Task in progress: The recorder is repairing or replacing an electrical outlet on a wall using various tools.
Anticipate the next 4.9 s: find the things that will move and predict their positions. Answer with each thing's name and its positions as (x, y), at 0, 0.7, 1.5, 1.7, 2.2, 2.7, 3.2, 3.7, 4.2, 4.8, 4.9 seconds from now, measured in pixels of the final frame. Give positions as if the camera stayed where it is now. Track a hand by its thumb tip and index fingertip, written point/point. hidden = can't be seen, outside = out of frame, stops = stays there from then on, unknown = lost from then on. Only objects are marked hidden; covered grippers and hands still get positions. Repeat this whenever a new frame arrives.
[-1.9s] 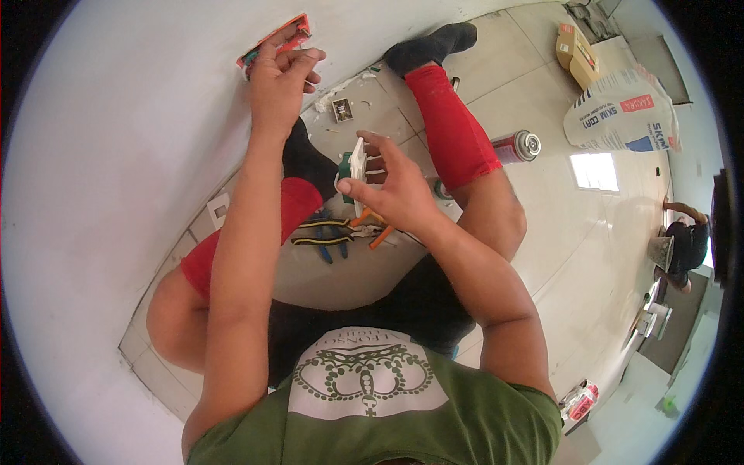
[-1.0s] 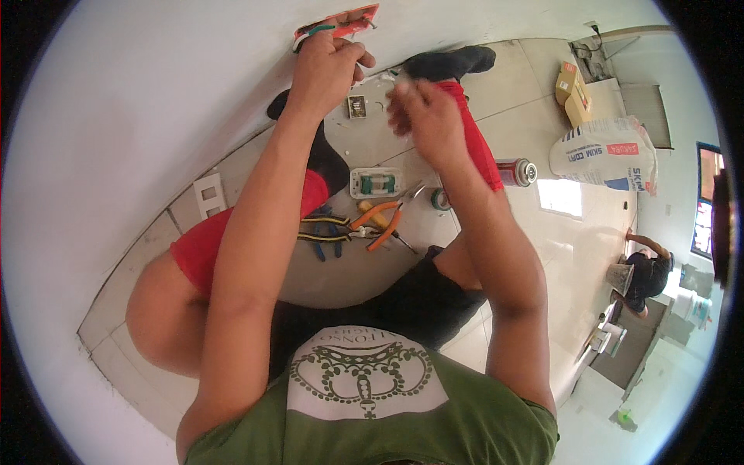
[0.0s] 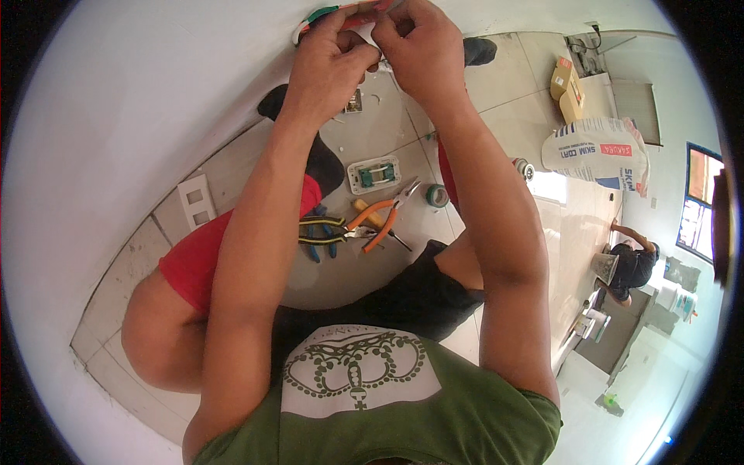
green and white electrical wires: (319, 17) (315, 17) (307, 19) (307, 18) (308, 21) (309, 22) (304, 22) (303, 30) (298, 34) (292, 26) (293, 25)
right hand: (378, 18)/(389, 21) (390, 11)/(374, 30) (380, 14)/(395, 21) (384, 12)/(391, 24) (385, 7)/(396, 21) (386, 12)/(382, 27) (389, 7)/(381, 29) (389, 13)/(372, 27) (388, 15)/(386, 19) stops

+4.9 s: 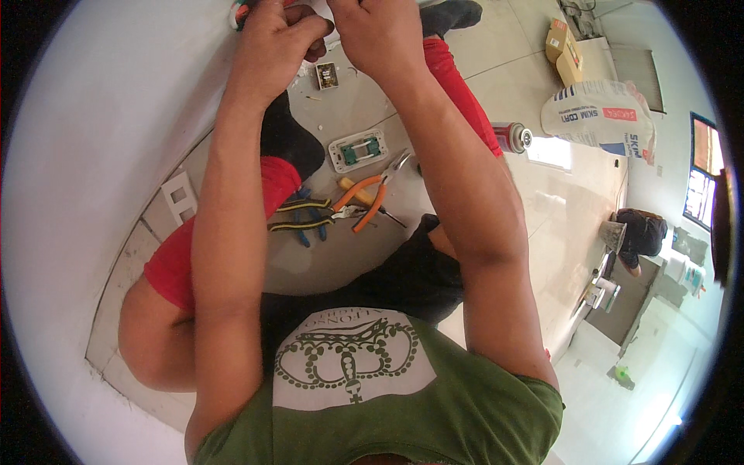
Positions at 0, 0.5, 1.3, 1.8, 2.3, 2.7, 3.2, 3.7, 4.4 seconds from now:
green and white electrical wires: (241, 10) (244, 11) outside outside (261, 8) (263, 6) outside outside outside
left hand: (318, 20)/outside (321, 25)/outside (296, 30)/outside outside (249, 29)/(224, 30) (262, 25)/(237, 8) (252, 9)/outside (241, 12)/outside outside
right hand: outside outside/(332, 2) (422, 95)/(423, 82) (436, 116)/(429, 104) (418, 137)/(413, 124) (411, 146)/(408, 129) (410, 151)/(407, 133) (396, 150)/(394, 131) (383, 153)/(384, 134)

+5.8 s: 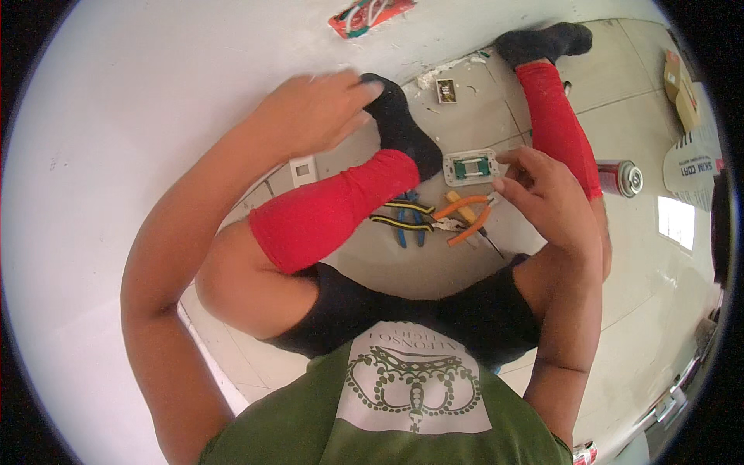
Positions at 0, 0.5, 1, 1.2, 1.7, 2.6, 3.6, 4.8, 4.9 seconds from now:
worn gray sandpaper piece: hidden hidden hidden hidden (316, 86) (401, 49) (400, 9) (374, 11) (386, 9)
left hand: (354, 120)/(362, 90) (321, 205)/(311, 187) (311, 223)/(303, 205) (309, 222)/(301, 205) (288, 95)/(294, 64) (384, 49)/(372, 46) (361, 31)/(369, 4) (348, 29)/(334, 32) (360, 25)/(341, 28)
right hand: (500, 185)/(507, 166) (505, 174)/(512, 159) (489, 168)/(500, 158) (489, 169)/(499, 157) (478, 162)/(482, 146) (510, 111)/(506, 103) (475, 163)/(479, 148) (467, 177)/(476, 159) (470, 175)/(478, 159)

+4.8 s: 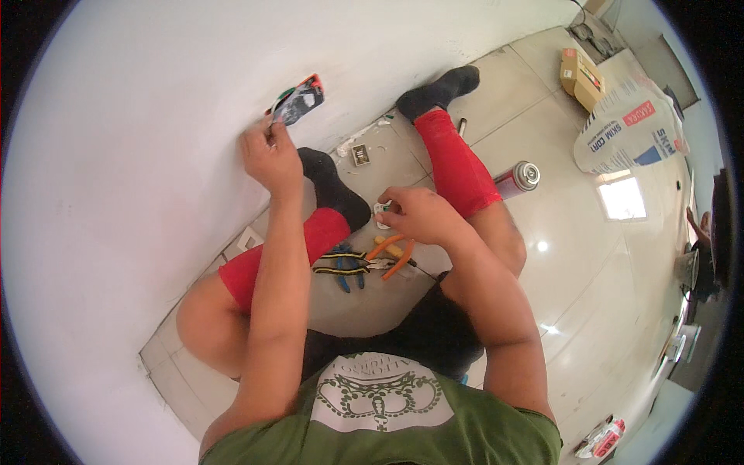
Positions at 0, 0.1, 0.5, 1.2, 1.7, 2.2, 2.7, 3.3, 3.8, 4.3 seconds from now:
left hand: (279, 118)/(269, 121) (287, 114)/(274, 117) (304, 124)/(290, 123) (328, 128)/(296, 105) (332, 137)/(297, 104) (338, 139)/(306, 102) (331, 136)/(306, 91) (348, 118)/(318, 89) (336, 96)/(319, 87) (329, 95)/(321, 89)

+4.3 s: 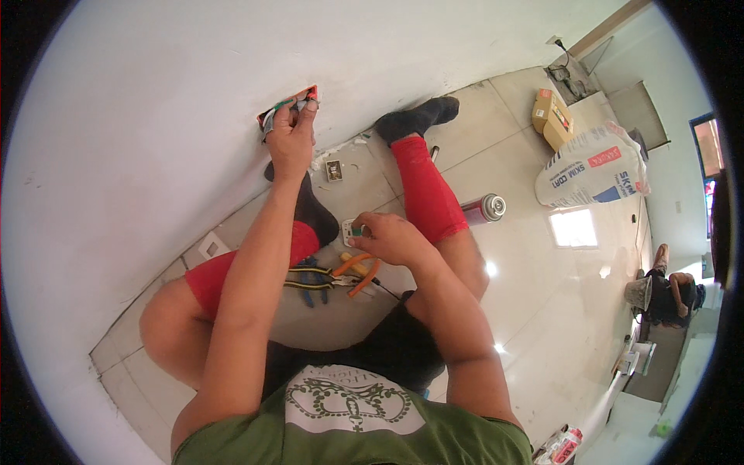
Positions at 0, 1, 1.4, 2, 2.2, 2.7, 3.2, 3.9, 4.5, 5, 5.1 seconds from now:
worn gray sandpaper piece: (287, 116) (273, 122) stops
left hand: (315, 106)/(307, 99) (319, 108)/(317, 115) (318, 110)/(310, 99) (313, 103)/(314, 105) (311, 105)/(314, 107) (311, 106)/(314, 100) (313, 106)/(317, 100) (314, 106)/(317, 111) (312, 108)/(316, 104) (314, 107)/(316, 102) (308, 107)/(310, 103)
right hand: (354, 242)/(361, 227) (323, 106)/(334, 108) (324, 105)/(333, 110) (320, 106)/(330, 109) (319, 108)/(330, 111) (323, 102)/(328, 111) (323, 103)/(324, 116) (324, 111)/(332, 111) (323, 105)/(330, 118) (323, 103)/(324, 117) (320, 104)/(329, 110)

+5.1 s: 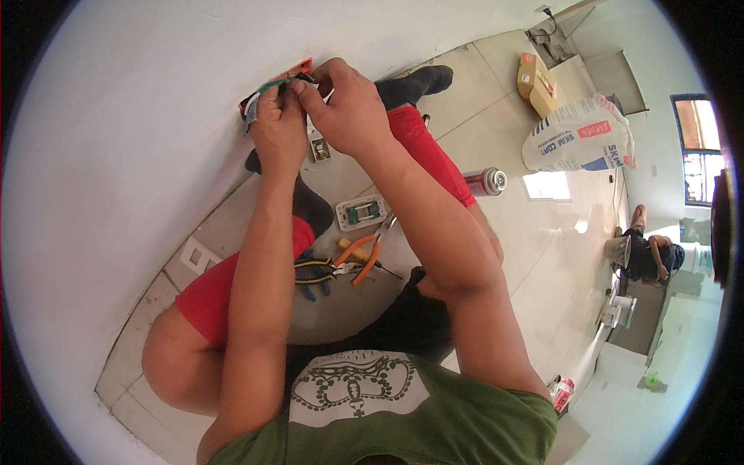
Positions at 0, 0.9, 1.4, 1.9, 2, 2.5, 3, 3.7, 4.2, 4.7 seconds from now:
worn gray sandpaper piece: (255, 108) (261, 103) (260, 101) (278, 104) (273, 100) (303, 99) (303, 99) hidden hidden hidden
butane gas canister: (485, 183) (485, 183) (485, 183) (485, 183) (485, 183) (515, 201) (582, 213) (467, 183) (432, 192) (418, 200)
white gas torch head with metal nozzle: (425, 119) (425, 119) (425, 119) (425, 119) (425, 119) (429, 127) (432, 135) (481, 111) (447, 122) (424, 143)
green and white electrical wires: (271, 85) (265, 87) (258, 84) (246, 87) (234, 87) (252, 79) hidden hidden hidden hidden
left hand: (295, 82)/(296, 76) (291, 94)/(293, 78) (298, 68)/(294, 74) (288, 73)/(284, 69) (283, 77)/(276, 71) (441, 139)/(430, 117) (420, 144)/(414, 121) (483, 136)/(461, 126) (462, 145)/(435, 116) (460, 130)/(432, 128)
right hand: (313, 79)/(320, 85) (314, 76)/(305, 92) (376, 134)/(383, 137) (493, 196)/(515, 182) (470, 199)/(502, 181) (484, 197)/(506, 190) (555, 213)/(568, 190) (433, 191)/(486, 150) (419, 209)/(433, 155) (413, 211)/(411, 165)

